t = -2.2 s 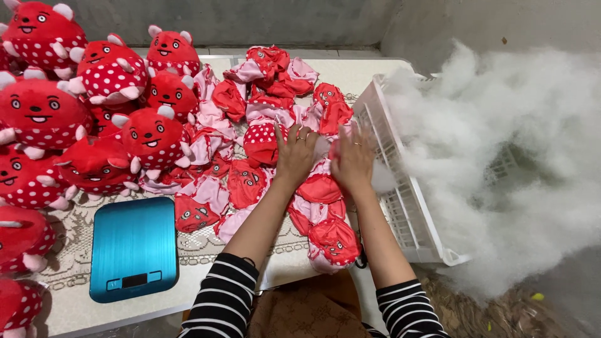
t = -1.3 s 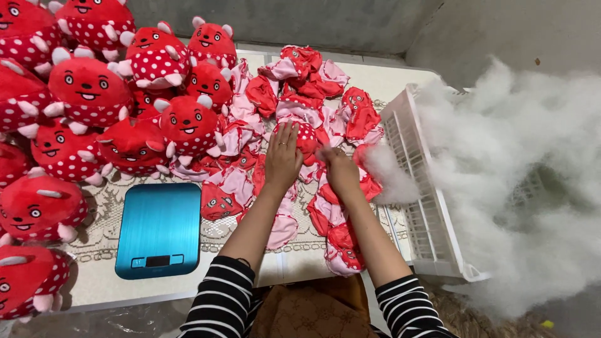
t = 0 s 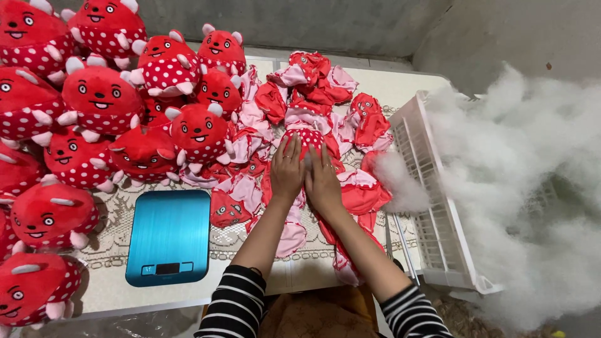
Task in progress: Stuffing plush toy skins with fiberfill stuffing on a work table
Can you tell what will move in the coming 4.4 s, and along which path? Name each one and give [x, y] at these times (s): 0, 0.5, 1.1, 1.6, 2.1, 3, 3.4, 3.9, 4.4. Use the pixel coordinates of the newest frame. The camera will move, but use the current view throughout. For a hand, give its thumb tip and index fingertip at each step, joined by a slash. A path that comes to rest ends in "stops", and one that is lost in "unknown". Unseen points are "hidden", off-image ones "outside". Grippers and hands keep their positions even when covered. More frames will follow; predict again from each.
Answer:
partly stuffed red polka-dot plush toy: [304, 145] [299, 144] [301, 146] [294, 144] [302, 146] [299, 147] [292, 142] [302, 147] [302, 142]
right hand: [307, 170]/[310, 144] [312, 152]/[306, 131] [313, 156]/[305, 130] [298, 136]/[295, 121] [305, 160]/[303, 125] [304, 159]/[293, 132] [292, 136]/[290, 127] [304, 169]/[305, 142] [304, 152]/[302, 140]

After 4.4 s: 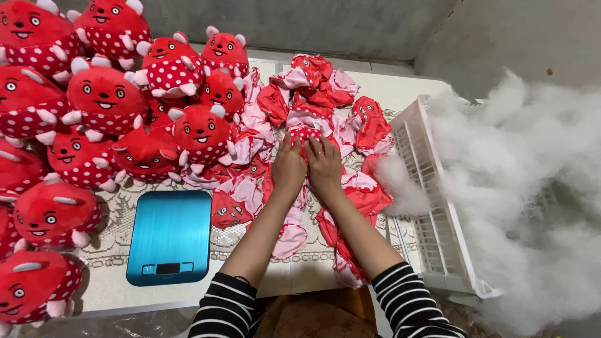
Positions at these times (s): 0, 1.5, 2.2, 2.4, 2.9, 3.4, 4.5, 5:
partly stuffed red polka-dot plush toy: [305, 144] [304, 148] [303, 149] [303, 150] [306, 147] [309, 147] [319, 151] [319, 151]
left hand: [298, 158]/[299, 138] [295, 157]/[298, 149] [293, 161]/[300, 144] [294, 162]/[301, 149] [297, 161]/[303, 142] [304, 161]/[312, 140] [368, 165]/[373, 160] [374, 162]/[375, 157]
right hand: [307, 154]/[304, 142] [306, 163]/[305, 142] [312, 165]/[304, 140] [311, 156]/[305, 148] [311, 157]/[305, 142] [311, 159]/[311, 144] [375, 179]/[398, 154] [383, 168]/[384, 166]

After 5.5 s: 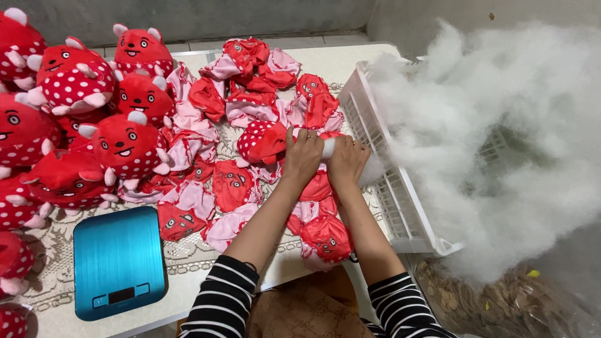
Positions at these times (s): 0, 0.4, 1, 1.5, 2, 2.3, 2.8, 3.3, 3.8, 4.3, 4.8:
partly stuffed red polka-dot plush toy: [262, 143] [262, 143] [262, 143] [265, 139] [262, 141] [253, 144] [250, 143] [248, 141] stops
small tuft of white fiberfill: [328, 147] [328, 147] [318, 142] [298, 135] [266, 147] [271, 145] [257, 154] [247, 150] [250, 154] hidden hidden
left hand: [317, 142]/[316, 143] [314, 143]/[314, 140] [306, 147]/[305, 133] [276, 151]/[268, 124] [260, 146]/[256, 124] [251, 149]/[249, 145] [252, 157]/[243, 126] [243, 151]/[232, 131] stops
right hand: [333, 151]/[339, 144] [336, 150]/[341, 143] [323, 157]/[333, 118] [306, 141]/[300, 128] [265, 155]/[264, 145] [282, 147]/[275, 144] [260, 159]/[254, 150] [250, 153]/[244, 146] [254, 143]/[240, 129] [252, 156]/[247, 133] [256, 143]/[242, 124]

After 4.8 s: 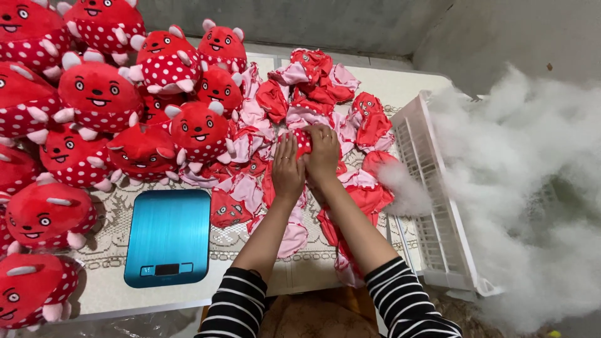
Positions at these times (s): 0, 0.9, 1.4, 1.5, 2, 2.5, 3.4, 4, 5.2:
left hand: [300, 156]/[296, 136] [294, 158]/[293, 136] [295, 159]/[295, 138] [298, 164]/[297, 138] [293, 161]/[298, 143] [295, 157]/[293, 130] [290, 142]/[293, 127] [303, 159]/[297, 133] [298, 150]/[299, 138]
right hand: [312, 149]/[304, 129] [303, 157]/[295, 128] [298, 152]/[293, 120] [304, 162]/[302, 125] [294, 142]/[289, 127] [307, 160]/[309, 129] [306, 158]/[311, 130] [311, 156]/[315, 135] [305, 155]/[311, 126]

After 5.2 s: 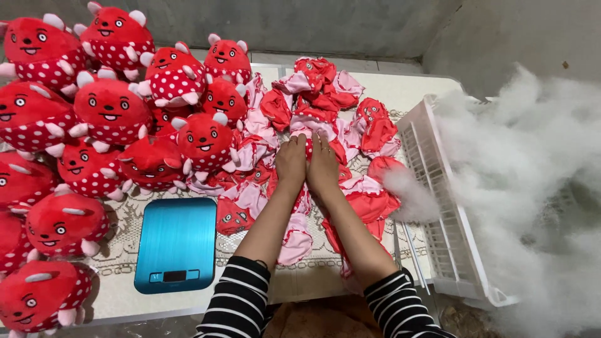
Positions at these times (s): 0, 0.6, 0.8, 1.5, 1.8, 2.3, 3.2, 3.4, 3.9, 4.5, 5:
left hand: [302, 157]/[302, 145] [298, 164]/[300, 136] [300, 146]/[300, 142] [301, 160]/[301, 141] [303, 158]/[301, 144] [306, 160]/[303, 137] [304, 156]/[300, 134] [296, 147]/[298, 142] [300, 150]/[299, 134] [294, 141]/[295, 140] [303, 161]/[296, 133]
right hand: [309, 161]/[314, 133] [309, 143]/[302, 131] [306, 152]/[301, 131] [309, 148]/[302, 135] [315, 164]/[303, 132] [316, 143]/[314, 138] [318, 153]/[315, 136] [311, 161]/[312, 132] [313, 143]/[311, 133] [307, 156]/[307, 133] [310, 157]/[309, 125]

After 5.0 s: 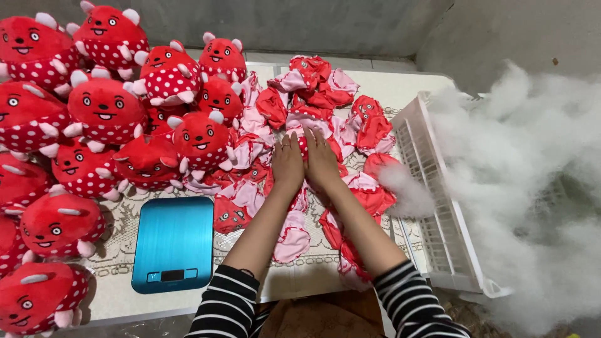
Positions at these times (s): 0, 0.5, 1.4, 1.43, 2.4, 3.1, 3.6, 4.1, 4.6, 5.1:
small tuft of white fiberfill: hidden hidden hidden hidden hidden hidden hidden hidden [395, 169] [379, 163]
left hand: [300, 161]/[292, 133] [295, 150]/[289, 129] [294, 155]/[297, 141] [294, 156]/[296, 140] [292, 154]/[298, 149] [293, 159]/[300, 149] [293, 156]/[297, 151] [327, 151]/[329, 133] [383, 173]/[395, 152] [367, 159]/[369, 155]
right hand: [306, 157]/[305, 125] [302, 166]/[298, 138] [307, 161]/[300, 149] [306, 161]/[300, 147] [309, 160]/[305, 151] [310, 159]/[306, 151] [309, 158]/[307, 151] [329, 167]/[331, 147] [390, 170]/[403, 154] [384, 169]/[388, 156]

